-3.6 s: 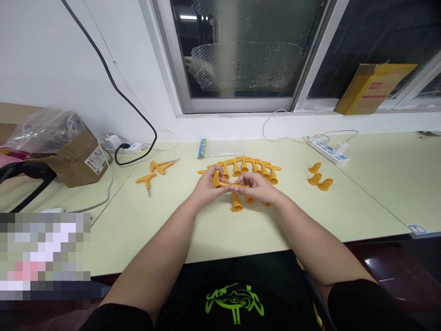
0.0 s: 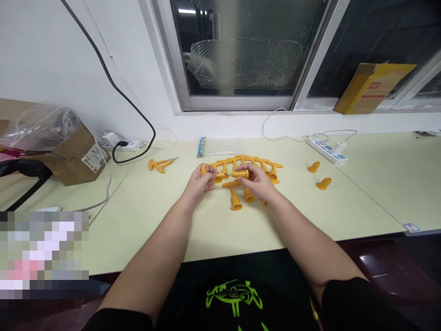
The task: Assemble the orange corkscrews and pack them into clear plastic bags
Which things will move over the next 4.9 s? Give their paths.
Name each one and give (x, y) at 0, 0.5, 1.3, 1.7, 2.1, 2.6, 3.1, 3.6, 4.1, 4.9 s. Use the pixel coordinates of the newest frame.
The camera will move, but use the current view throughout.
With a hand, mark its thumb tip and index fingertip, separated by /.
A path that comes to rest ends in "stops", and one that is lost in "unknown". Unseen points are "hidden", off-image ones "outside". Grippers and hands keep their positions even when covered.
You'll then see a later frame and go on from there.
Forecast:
orange T-handle with metal screw: (208, 172) (215, 181) (217, 182) (218, 183) (217, 185) (216, 184) (215, 175) (220, 194) stops
orange bell-shaped sleeve: (240, 174) (236, 181) (238, 184) (241, 183) (241, 181) (241, 182) (231, 190) (222, 215) (225, 209) (222, 209)
left hand: (217, 176)/(208, 172) (229, 181)/(215, 179) (231, 186)/(215, 180) (232, 187)/(215, 183) (231, 188)/(228, 181) (231, 188)/(228, 184) (219, 173)/(213, 169) (221, 194)/(220, 189) (215, 190)/(222, 185) (165, 174)/(165, 165)
right hand: (238, 179)/(236, 171) (236, 185)/(235, 179) (234, 182)/(237, 183) (235, 182)/(238, 182) (236, 185)/(238, 181) (235, 185)/(237, 181) (227, 202)/(236, 190) (243, 181)/(249, 184) (254, 170)/(259, 176) (319, 174)/(321, 170)

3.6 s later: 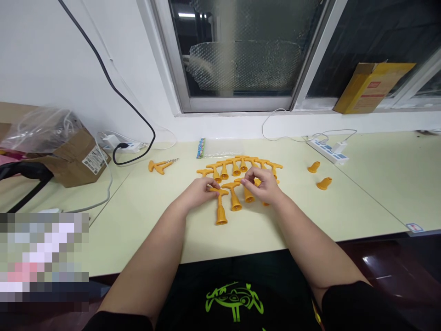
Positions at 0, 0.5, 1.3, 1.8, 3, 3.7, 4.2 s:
orange T-handle with metal screw: (161, 168) (161, 168) (164, 165) (165, 188) (212, 172) (217, 181) (212, 180)
orange bell-shaped sleeve: (324, 184) (324, 184) (325, 182) (323, 187) (235, 174) (239, 185) (234, 182)
left hand: (221, 195)/(219, 189) (215, 191)/(221, 186) (165, 175)/(165, 167) (169, 198)/(168, 194) (222, 173)/(212, 173) (231, 185)/(214, 179) (226, 185)/(209, 177)
right hand: (243, 181)/(248, 184) (253, 170)/(258, 176) (319, 174)/(321, 170) (318, 190)/(319, 184) (237, 178)/(235, 171) (234, 177)/(234, 182) (229, 188)/(232, 183)

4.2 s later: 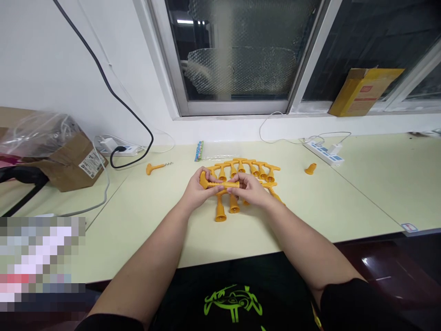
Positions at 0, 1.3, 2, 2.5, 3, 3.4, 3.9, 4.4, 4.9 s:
orange T-handle with metal screw: (210, 183) (235, 159) (282, 173) stops
orange bell-shaped sleeve: (232, 185) (249, 180) (287, 184) stops
orange T-handle with metal screw: (154, 167) (154, 167) (154, 167) (159, 166) (150, 162) (181, 150) (183, 159) (206, 171) (212, 176)
orange bell-shaped sleeve: (311, 168) (311, 168) (311, 168) (311, 165) (316, 166) (300, 145) (290, 156) (257, 163) (246, 170)
left hand: (224, 188)/(207, 180) (198, 169)/(196, 168) (157, 178)/(149, 167) (156, 174)/(154, 169) (150, 167)/(149, 165) (181, 152)/(181, 157) (184, 158)/(180, 162) (206, 177)/(203, 171) (212, 175)/(211, 171)
right hand: (226, 190)/(230, 186) (245, 176)/(246, 172) (284, 185)/(286, 182) (304, 166)/(308, 161) (308, 168)/(318, 164) (294, 145)/(299, 141) (285, 157)/(290, 154) (261, 162)/(268, 159) (248, 175)/(250, 167)

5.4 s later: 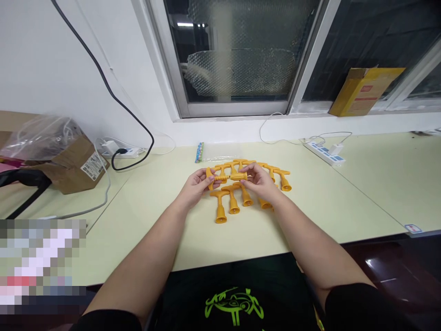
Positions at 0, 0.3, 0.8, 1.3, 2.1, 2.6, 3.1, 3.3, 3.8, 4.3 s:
orange T-handle with metal screw: (214, 178) (213, 180) (213, 181) (214, 183) (210, 181) (209, 182) (208, 181) (208, 182) (198, 185) (207, 199)
orange bell-shaped sleeve: (238, 177) (235, 181) (235, 182) (237, 183) (233, 182) (231, 185) (230, 184) (231, 187) (207, 204) (205, 221)
left hand: (216, 177)/(214, 173) (221, 178)/(214, 177) (227, 185)/(211, 179) (227, 187)/(212, 182) (226, 184)/(209, 180) (225, 187)/(208, 181) (224, 185)/(206, 180) (224, 188)/(208, 180) (205, 187)/(200, 175) (213, 199)/(214, 192)
right hand: (241, 181)/(243, 174) (237, 186)/(238, 181) (234, 183)/(238, 179) (232, 182)/(237, 182) (233, 185)/(233, 179) (234, 176)/(236, 188) (231, 185)/(231, 184) (232, 178)/(233, 191) (245, 174)/(244, 172) (245, 177)/(245, 178)

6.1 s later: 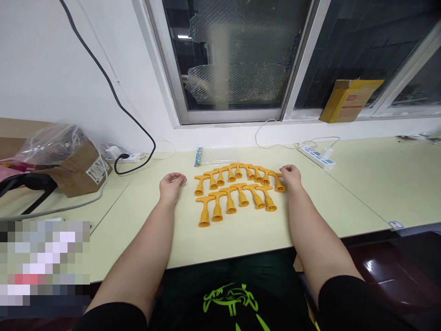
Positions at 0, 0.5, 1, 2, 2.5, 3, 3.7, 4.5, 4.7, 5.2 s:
left hand: (185, 175)/(180, 175) (185, 172)/(182, 177) (204, 184)/(205, 185) (219, 199)/(222, 196) (220, 199)/(222, 197) (220, 199)/(221, 197) (220, 198)/(222, 197) (220, 198)/(221, 196) (220, 198)/(221, 196) (202, 183)/(204, 182)
right hand: (280, 169)/(282, 169) (278, 172)/(280, 171) (258, 174)/(257, 173) (250, 191)/(250, 187) (247, 188)/(241, 187) (260, 182)/(256, 181) (261, 192)/(255, 186) (262, 195)/(255, 186) (261, 195)/(254, 186) (269, 173)/(268, 172)

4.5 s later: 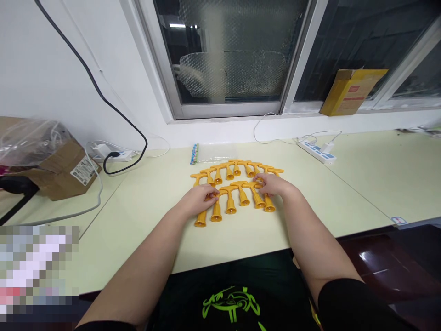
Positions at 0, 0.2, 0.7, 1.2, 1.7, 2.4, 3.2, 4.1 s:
orange T-handle with metal screw: (198, 177) (198, 177) (198, 177) (189, 175) (190, 170) (207, 179) (206, 179) hidden
orange bell-shaped sleeve: hidden hidden hidden (185, 184) (208, 179) (228, 181) (233, 178) (284, 158)
left hand: (218, 198)/(219, 195) (218, 198)/(219, 196) (199, 182)/(200, 181) (189, 184)/(188, 180) (207, 178)/(191, 161) (213, 180)/(210, 181) (207, 183)/(201, 168) unknown
right hand: (261, 193)/(254, 183) (260, 193)/(253, 184) (268, 170)/(267, 169) (268, 170)/(268, 170) (241, 177)/(241, 176) (231, 180)/(230, 178) (232, 181)/(234, 175) (281, 161)/(284, 154)

